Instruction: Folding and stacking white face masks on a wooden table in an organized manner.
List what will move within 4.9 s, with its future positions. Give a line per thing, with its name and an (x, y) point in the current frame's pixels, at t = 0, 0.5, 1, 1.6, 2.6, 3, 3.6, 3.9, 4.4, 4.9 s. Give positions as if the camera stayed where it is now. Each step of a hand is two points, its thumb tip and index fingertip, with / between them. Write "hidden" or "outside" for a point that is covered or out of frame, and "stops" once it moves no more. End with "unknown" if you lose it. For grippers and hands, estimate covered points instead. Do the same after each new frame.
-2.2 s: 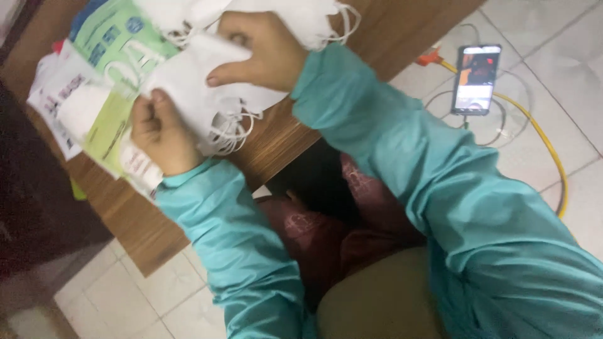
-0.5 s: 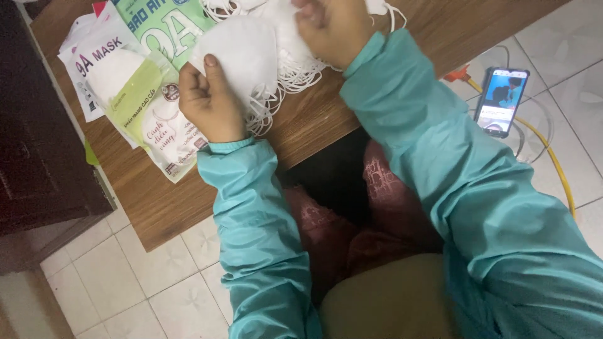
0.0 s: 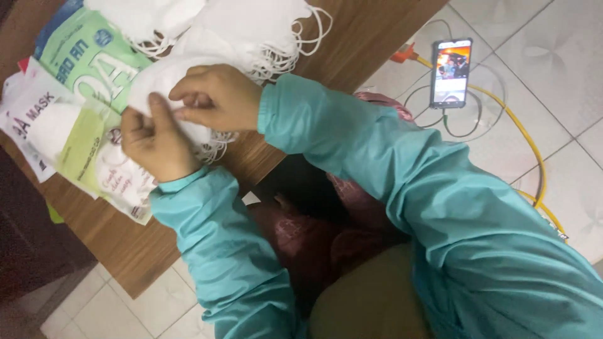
stack of white face masks: (179, 104) (176, 103) (174, 107) (170, 109) (178, 103) (178, 111) (201, 110) (200, 99) (210, 100) (183, 108)
white face mask: hidden hidden (193, 35) (169, 97) (178, 96) hidden hidden hidden hidden hidden
white face mask: hidden hidden hidden hidden (226, 43) (195, 82) (202, 105) (201, 96) (211, 99) hidden
white face mask: hidden hidden hidden hidden hidden hidden hidden (227, 30) (226, 38) (191, 76)
left hand: (151, 97)/(153, 119) (136, 106)/(143, 138) (141, 103)/(145, 115) (151, 100)/(142, 95) (147, 102)/(139, 99) (154, 99)/(146, 93) (174, 102)/(156, 86) (158, 101)/(139, 95) (171, 102)/(159, 92) (148, 104)/(148, 98)
right hand: (177, 107)/(169, 94) (237, 45)/(233, 38) (202, 59)/(193, 56) (181, 96)/(181, 90) (261, 35)/(243, 19) (219, 64)/(213, 48) (194, 76)/(201, 69) (237, 54)/(243, 36) (253, 50)/(249, 47) (202, 85)/(194, 74)

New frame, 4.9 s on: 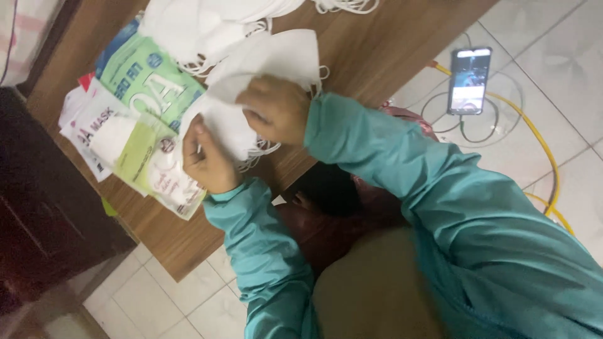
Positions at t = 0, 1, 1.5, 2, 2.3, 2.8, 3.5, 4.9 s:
stack of white face masks: (226, 127) (222, 140) (223, 144) (233, 139) (233, 138) (213, 130) (221, 129) (235, 144)
white face mask: (236, 102) (223, 136) (223, 140) hidden hidden hidden hidden hidden
white face mask: hidden (254, 70) (266, 44) (248, 117) (245, 126) (213, 122) (221, 121) hidden
white face mask: hidden hidden hidden hidden hidden (261, 71) (261, 71) (252, 125)
left hand: (199, 125)/(198, 118) (187, 144)/(185, 147) (185, 146)/(184, 145) (210, 131)/(205, 127) (212, 130)/(205, 126) (176, 147)/(169, 144) (185, 144)/(177, 141) (220, 132)/(212, 126)
right hand: (244, 109)/(238, 100) (276, 57)/(282, 28) (278, 18)/(280, 17) (246, 85)/(250, 80) (242, 97)/(245, 92) (278, 70)/(279, 40) (282, 72)/(289, 56) (246, 120)/(244, 100)

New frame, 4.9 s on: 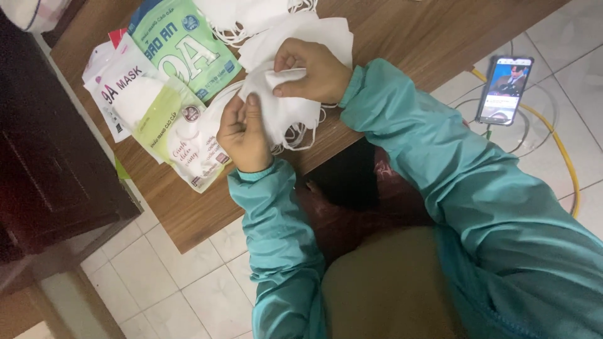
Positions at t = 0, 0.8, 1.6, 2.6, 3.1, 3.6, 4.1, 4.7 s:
stack of white face masks: (264, 113) (247, 95) (270, 110) (256, 100) (262, 97) (261, 96) (256, 96) (246, 100)
white face mask: (281, 99) (248, 92) hidden hidden hidden hidden hidden hidden
white face mask: hidden (292, 44) (284, 97) (258, 94) (261, 90) (262, 90) (255, 88) (245, 90)
left hand: (251, 99)/(243, 91) (212, 106)/(206, 104) (246, 105)/(244, 95) (213, 110)/(216, 103) (218, 107)/(224, 102) (232, 103)/(211, 85) (241, 105)/(197, 89) (233, 106)/(232, 94)
right hand: (277, 90)/(279, 70) (312, 24)/(319, 17) (281, 66)/(284, 62) (283, 88)/(277, 57) (285, 66)/(281, 61) (278, 69)/(278, 66) (300, 51)/(306, 24) (314, 24)/outside

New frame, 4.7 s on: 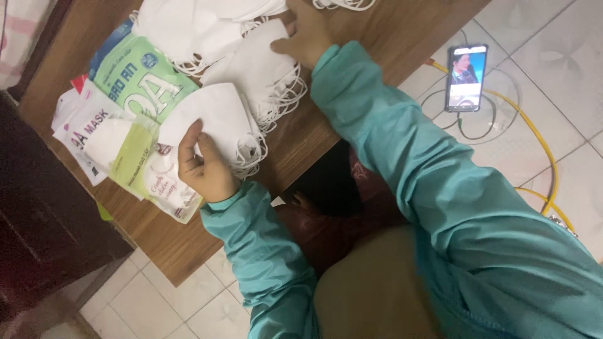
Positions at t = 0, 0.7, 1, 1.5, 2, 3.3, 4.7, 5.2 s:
stack of white face masks: (212, 127) (219, 126) (220, 123) (224, 120) (192, 123) (211, 120) (218, 119) (215, 117)
white face mask: (254, 64) (226, 88) (230, 77) (220, 97) (188, 118) (208, 113) hidden hidden
white face mask: hidden hidden hidden hidden (239, 74) (258, 60) (218, 112) (212, 109)
white face mask: hidden hidden hidden hidden hidden hidden (258, 64) (240, 51)
left hand: (200, 136)/(197, 124) (198, 130)/(208, 123) (190, 132)/(204, 124) (196, 125)/(201, 124) (172, 146)/(152, 140) (193, 133)/(186, 125) (187, 131)/(191, 127) (183, 134)/(182, 127)
right hand: (271, 44)/(276, 7) (246, 77)/(235, 61) (246, 58)/(243, 55) (237, 85)/(235, 82) (250, 116)/(234, 88) (282, 67)/(280, 59) (270, 90)/(264, 73) (264, 60)/(256, 51)

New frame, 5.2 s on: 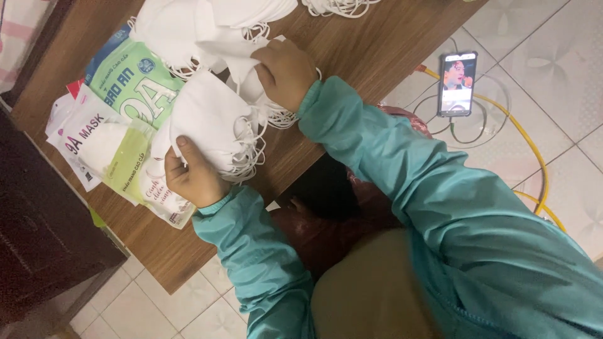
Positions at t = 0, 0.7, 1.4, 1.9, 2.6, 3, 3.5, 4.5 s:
stack of white face masks: (212, 122) (220, 133) (212, 134) (221, 134) (205, 135) (213, 131) (213, 126) (223, 116)
white face mask: (237, 58) (214, 114) (210, 118) (218, 124) hidden hidden hidden hidden
white face mask: hidden hidden hidden hidden (287, 32) (284, 34) (236, 55) (222, 106)
left hand: (181, 140)/(179, 133) (187, 139)/(189, 130) (193, 130)/(194, 127) (192, 134)/(184, 135) (176, 137)/(166, 130) (191, 132)/(155, 124) (189, 109)/(191, 99) (199, 113)/(194, 101)
right hand: (261, 67)/(253, 58) (248, 96)/(223, 92) (235, 122)/(221, 111) (258, 73)/(264, 26) (294, 23)/outside (295, 8)/(303, 6) (247, 35)/(247, 24) (293, 18)/(291, 7)

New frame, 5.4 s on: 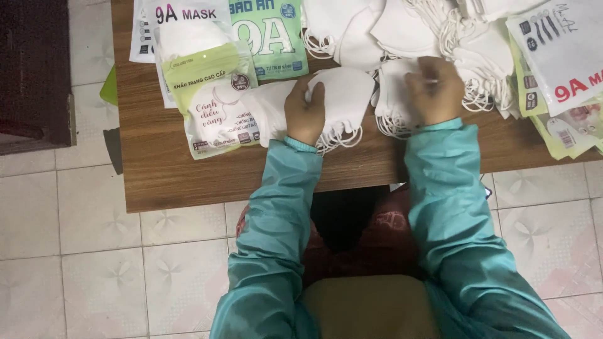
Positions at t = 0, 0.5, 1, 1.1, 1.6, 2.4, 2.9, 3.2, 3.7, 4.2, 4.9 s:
stack of white face masks: (334, 102) (336, 101) (335, 105) (340, 108) (338, 101) (336, 99) (338, 113) (338, 113) (336, 109) (337, 108) (344, 111)
white face mask: hidden (407, 85) (370, 95) (357, 101) (342, 93) (338, 93) hidden hidden hidden hidden hidden
white face mask: hidden hidden hidden hidden (404, 86) (402, 87) (359, 109) (350, 111) (341, 103) (341, 103) hidden
white face mask: hidden hidden hidden hidden hidden hidden hidden hidden (402, 86) (403, 82) (351, 106)
left hand: (318, 83)/(320, 73) (317, 86)/(324, 74) (337, 80)/(327, 74) (339, 85)/(329, 75) (317, 85)/(321, 74) (317, 84)/(321, 73) (340, 81)/(336, 78) (342, 88)/(332, 85) (325, 86)/(323, 80) (325, 85)/(324, 82) (332, 87)/(319, 87)
right hand: (406, 75)/(417, 61) (431, 80)/(442, 65) (391, 77)/(399, 72) (374, 82)/(381, 76) (407, 89)/(435, 61) (412, 86)/(420, 80) (372, 102)/(376, 85) (365, 104)/(369, 84) (412, 90)/(428, 71) (414, 78)/(425, 67) (381, 87)/(387, 73)

